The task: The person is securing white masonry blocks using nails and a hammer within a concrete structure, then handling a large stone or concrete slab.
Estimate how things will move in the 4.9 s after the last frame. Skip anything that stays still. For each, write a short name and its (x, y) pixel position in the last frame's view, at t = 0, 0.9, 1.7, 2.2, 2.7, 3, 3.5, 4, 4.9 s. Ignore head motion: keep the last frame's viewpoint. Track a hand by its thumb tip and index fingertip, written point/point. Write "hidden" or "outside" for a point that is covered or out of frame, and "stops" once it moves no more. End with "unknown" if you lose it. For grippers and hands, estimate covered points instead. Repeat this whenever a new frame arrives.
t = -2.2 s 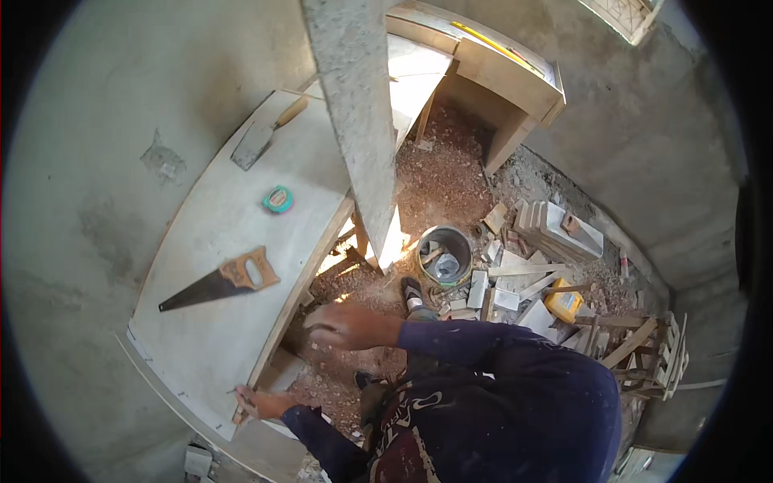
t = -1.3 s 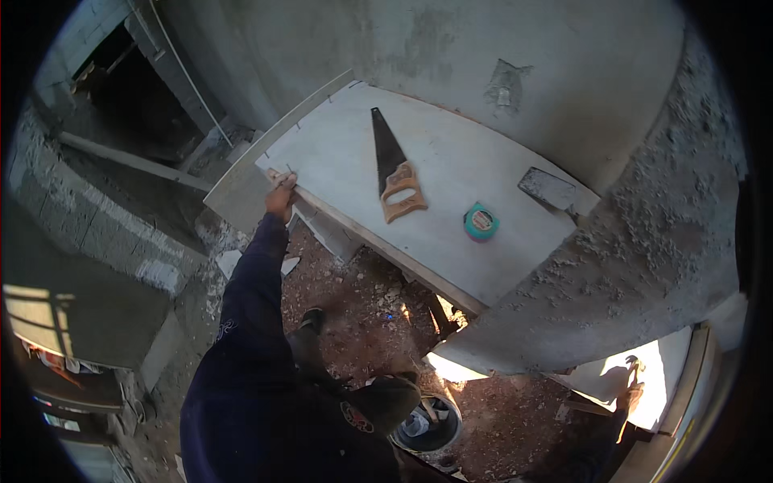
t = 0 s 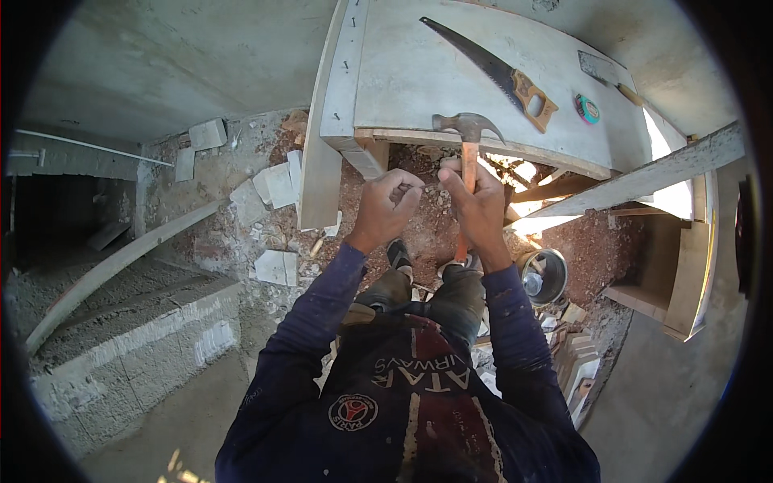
claw hammer with wooden handle: (469, 163) (451, 202) (415, 153) (408, 151) (430, 145) (436, 109) (439, 115) (442, 147) (423, 151)
steel nail: (372, 121) (394, 104) (388, 117) (386, 119) stops
left hand: (415, 189)/(415, 186) (387, 110)/(387, 109) (382, 121)/(385, 122) (382, 122)/(385, 121) (380, 123)/(384, 123) (374, 122)/(392, 113) (394, 133)/(392, 138) (398, 132)/(398, 138) (396, 133)/(380, 140)
right hand: (445, 174)/(448, 173) (426, 187)/(428, 192) (397, 158)/(408, 152) (391, 157)/(402, 154) (408, 146)/(417, 150) (414, 123)/(434, 120) (412, 127)/(433, 125) (427, 156)/(443, 139) (411, 170)/(426, 140)

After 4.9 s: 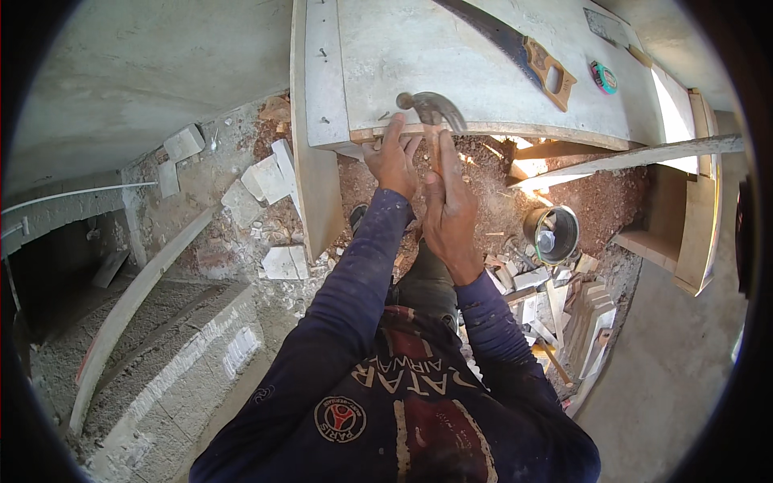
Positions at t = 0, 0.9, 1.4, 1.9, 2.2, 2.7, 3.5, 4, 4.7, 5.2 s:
claw hammer with wooden handle: (432, 136) (450, 134) (419, 132) (447, 104) (449, 89) (440, 105) (415, 123) (471, 82) (455, 94) (416, 123)
right hand: (429, 174)/(442, 136) (431, 170)/(448, 132) (426, 173)/(438, 135) (446, 144)/(456, 102) (454, 140)/(462, 90) (443, 147)/(445, 100) (432, 164)/(432, 117) (468, 133)/(481, 87) (447, 149)/(458, 96) (436, 165)/(429, 124)

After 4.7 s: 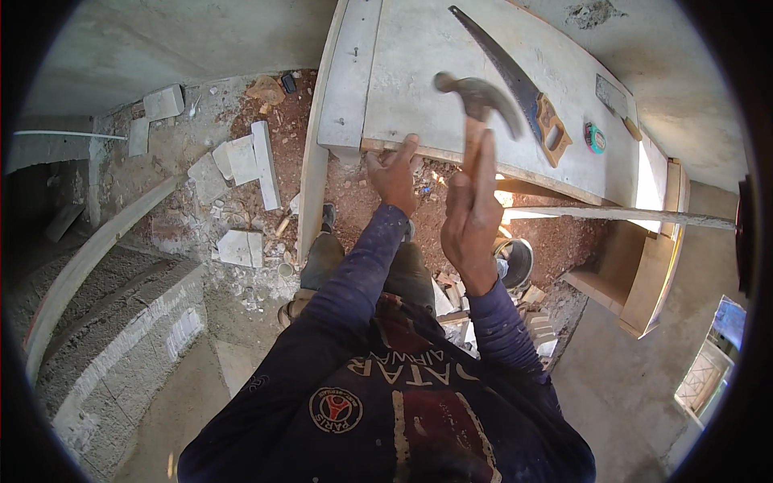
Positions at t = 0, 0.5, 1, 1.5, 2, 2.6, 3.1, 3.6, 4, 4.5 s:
claw hammer with wooden handle: (475, 130) (422, 143) (460, 138) (419, 144) (416, 150) (466, 175) (464, 185) (435, 201) (372, 163) (402, 216)
left hand: (413, 140)/(374, 148) (413, 141)/(378, 144) (413, 141)/(376, 145) (412, 140)/(377, 142) (413, 140)/(386, 138) (417, 136)/(385, 141) (272, 121)/(281, 111) (325, 109)/(342, 108) (327, 108)/(344, 105) (339, 97)/(346, 96)
right hand: (452, 177)/(478, 134) (431, 186)/(435, 147) (451, 180)/(477, 135) (432, 187)/(433, 147) (427, 189)/(426, 149) (460, 201)/(480, 167) (456, 210)/(478, 184) (428, 225)/(450, 202) (374, 199)/(389, 164) (401, 231)/(401, 219)

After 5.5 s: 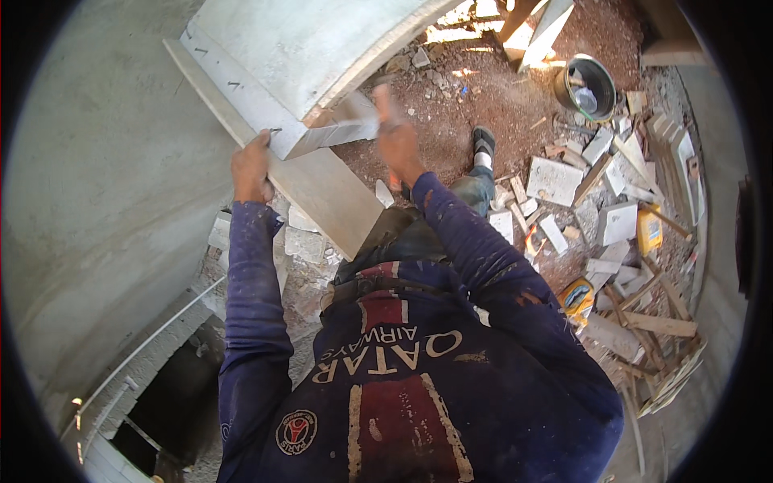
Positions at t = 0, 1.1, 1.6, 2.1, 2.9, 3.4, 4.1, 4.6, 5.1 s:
claw hammer with wooden handle: (384, 111) (439, 134) (452, 114) hidden hidden hidden hidden hidden hidden
left hand: (265, 130)/(270, 137) (231, 147)/(241, 146) (272, 201)/(283, 183) (315, 149)/(301, 139) (288, 136)/(286, 117) (287, 139)/(285, 119) (296, 151)/(289, 122) (305, 157)/(301, 121) (293, 153)/(288, 127)
right hand: (381, 121)/(383, 100) (418, 150)/(422, 143) (447, 126)/(449, 128) (428, 103)/(437, 93) (324, 135)/(311, 88) (323, 136)/(310, 88) (320, 135)/(310, 93) stops

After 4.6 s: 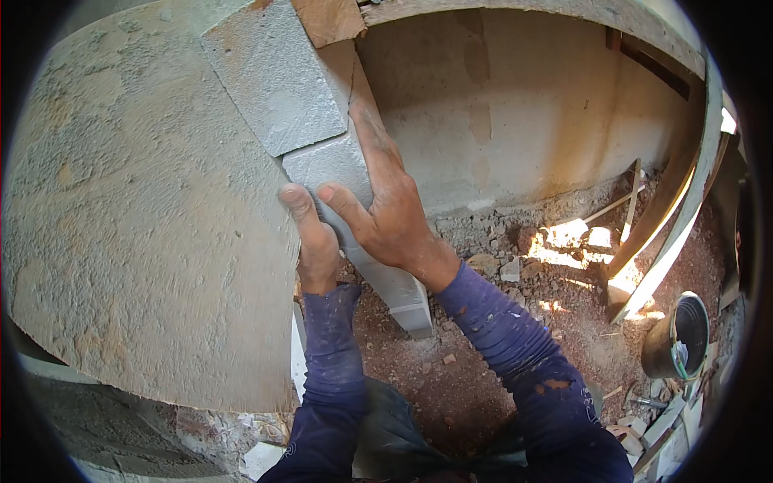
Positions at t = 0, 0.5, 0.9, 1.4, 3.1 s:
left hand: (274, 189)/(323, 158) (272, 192)/(305, 174) (282, 194)/(328, 159) (313, 180)/(334, 157) (323, 185)/(307, 193)
right hand: (326, 193)/(365, 112) (324, 195)/(362, 111) (340, 198)/(377, 113) (354, 199)/(386, 123) (398, 221)/(414, 168)

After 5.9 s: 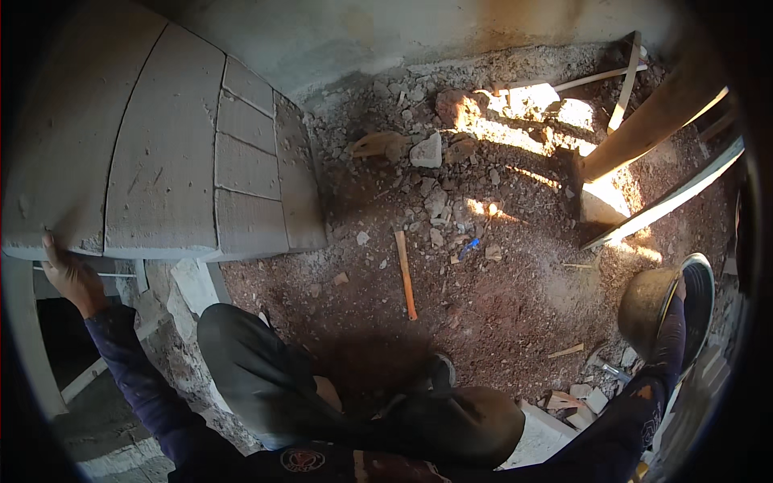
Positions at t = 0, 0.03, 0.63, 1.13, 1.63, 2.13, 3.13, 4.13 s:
claw hammer with wooden handle: (405, 268) (405, 268) (405, 268) (405, 268) (405, 268) (405, 268) (446, 12) outside
steel nail: hidden hidden hidden hidden (199, 238) (267, 58) (176, 3) (173, 13)
left hand: (61, 243)/(47, 232) (61, 242)/(47, 228) (56, 227)/(60, 214) (84, 212)/(55, 215) (200, 249)/(183, 220) (272, 63)/(272, 58) outside (173, 14)/(169, 10)
right hand: (675, 270)/(675, 272) (676, 271)/(676, 274) (724, 305)/(723, 299) (326, 238)/(339, 234) (196, 251)/(198, 232) (407, 245)/(399, 230) (483, 39)/(469, 24) outside

